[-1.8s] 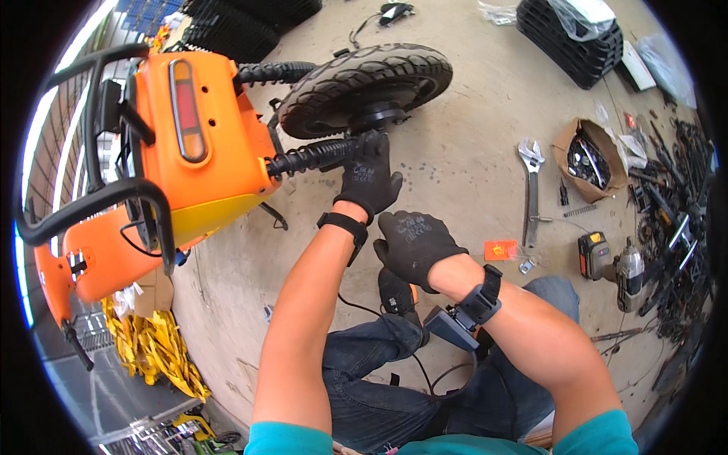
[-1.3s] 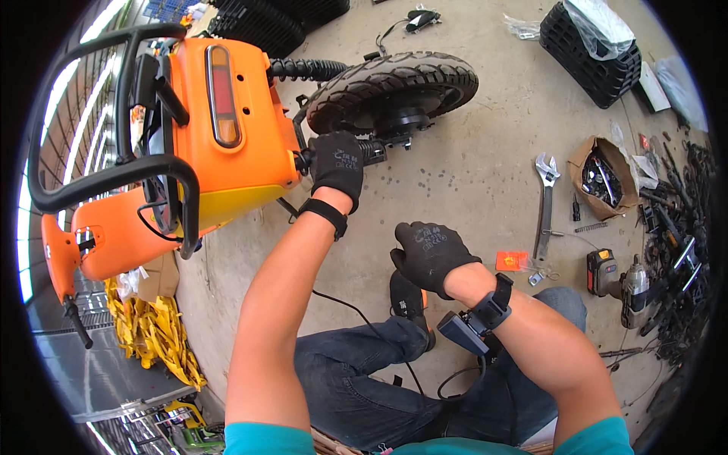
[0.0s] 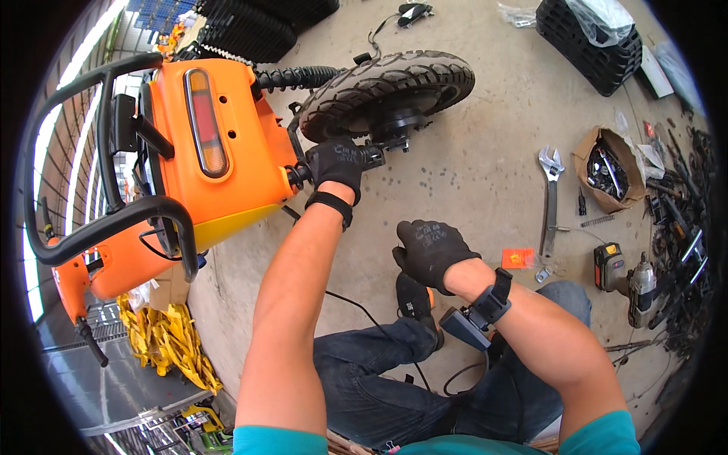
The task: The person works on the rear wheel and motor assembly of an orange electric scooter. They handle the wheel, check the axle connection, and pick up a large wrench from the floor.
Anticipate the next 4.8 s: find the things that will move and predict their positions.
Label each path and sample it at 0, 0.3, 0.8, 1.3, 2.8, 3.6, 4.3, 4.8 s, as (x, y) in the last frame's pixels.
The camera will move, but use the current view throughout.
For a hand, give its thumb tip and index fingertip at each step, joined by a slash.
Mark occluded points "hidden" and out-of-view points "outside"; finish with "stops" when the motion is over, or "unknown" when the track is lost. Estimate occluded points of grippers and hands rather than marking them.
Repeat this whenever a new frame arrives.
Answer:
left hand: (348, 157)/(344, 156) (348, 158)/(342, 157) (346, 155)/(340, 158) (354, 150)/(346, 138) (394, 150)/(398, 146) (425, 177)/(389, 138) (439, 175)/(407, 140) (438, 179)/(413, 146)

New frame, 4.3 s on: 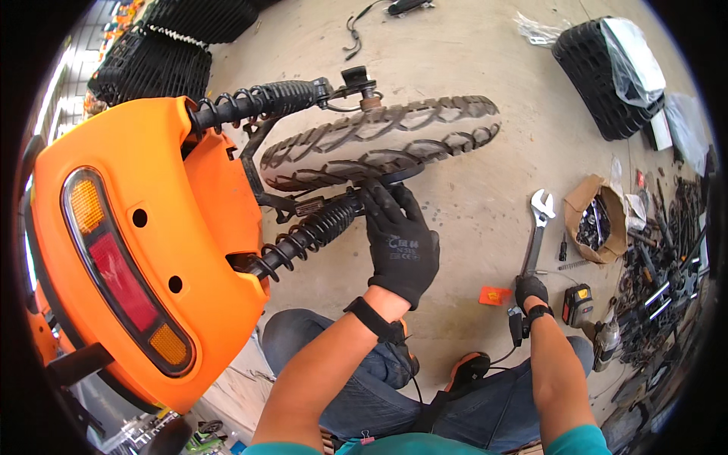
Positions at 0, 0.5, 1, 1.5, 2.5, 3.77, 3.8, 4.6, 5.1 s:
left hand: (432, 231)/(399, 188) (429, 233)/(404, 193) (431, 232)/(408, 190) (429, 232)/(406, 193) (425, 230)/(405, 183) (464, 338)/(476, 314) (465, 336)/(477, 313) (472, 333)/(484, 305) (476, 331)/(485, 305)

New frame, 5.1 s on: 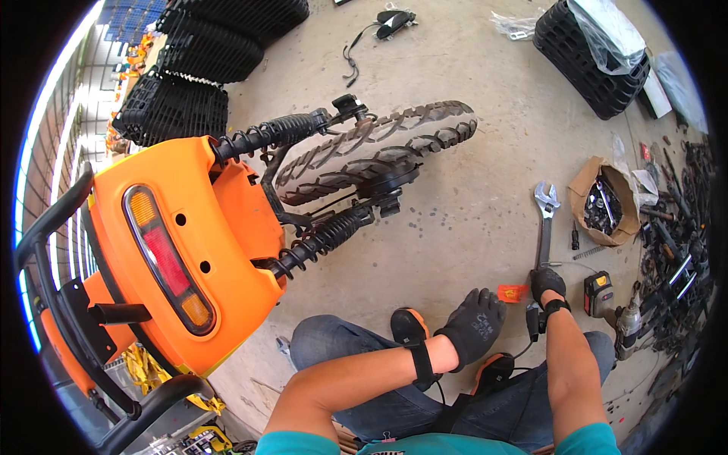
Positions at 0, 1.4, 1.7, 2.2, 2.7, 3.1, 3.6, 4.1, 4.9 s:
left hand: (489, 328)/(497, 300) (487, 337)/(499, 306) (487, 336)/(500, 305) (488, 339)/(500, 310) (491, 363)/(505, 335) (486, 372)/(503, 346) (490, 374)/(507, 347) (491, 370)/(507, 343) (491, 368)/(508, 341)
right hand: (534, 272)/(539, 277) (532, 272)/(533, 277) (531, 272)/(533, 278) (530, 271)/(533, 277) (536, 266)/(539, 267) (554, 262)/(553, 255) (553, 240)/(555, 230) (591, 207)/(581, 208) (560, 236)/(564, 239)

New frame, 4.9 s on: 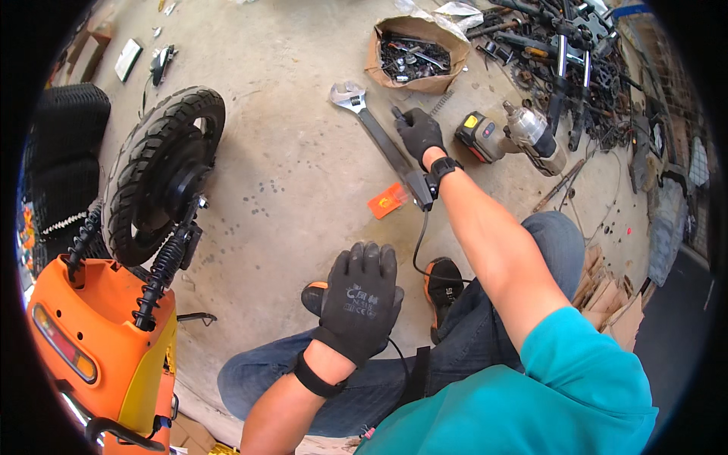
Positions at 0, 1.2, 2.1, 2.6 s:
small black socket bit: (398, 115) (417, 104) (417, 104) hidden
left hand: (394, 288)/(387, 250) (399, 283)/(392, 248) (371, 434)/(346, 413) outside
right hand: (398, 118)/(408, 118) (398, 166)/(409, 154) (415, 291)/(417, 280) (531, 326)/(525, 305)

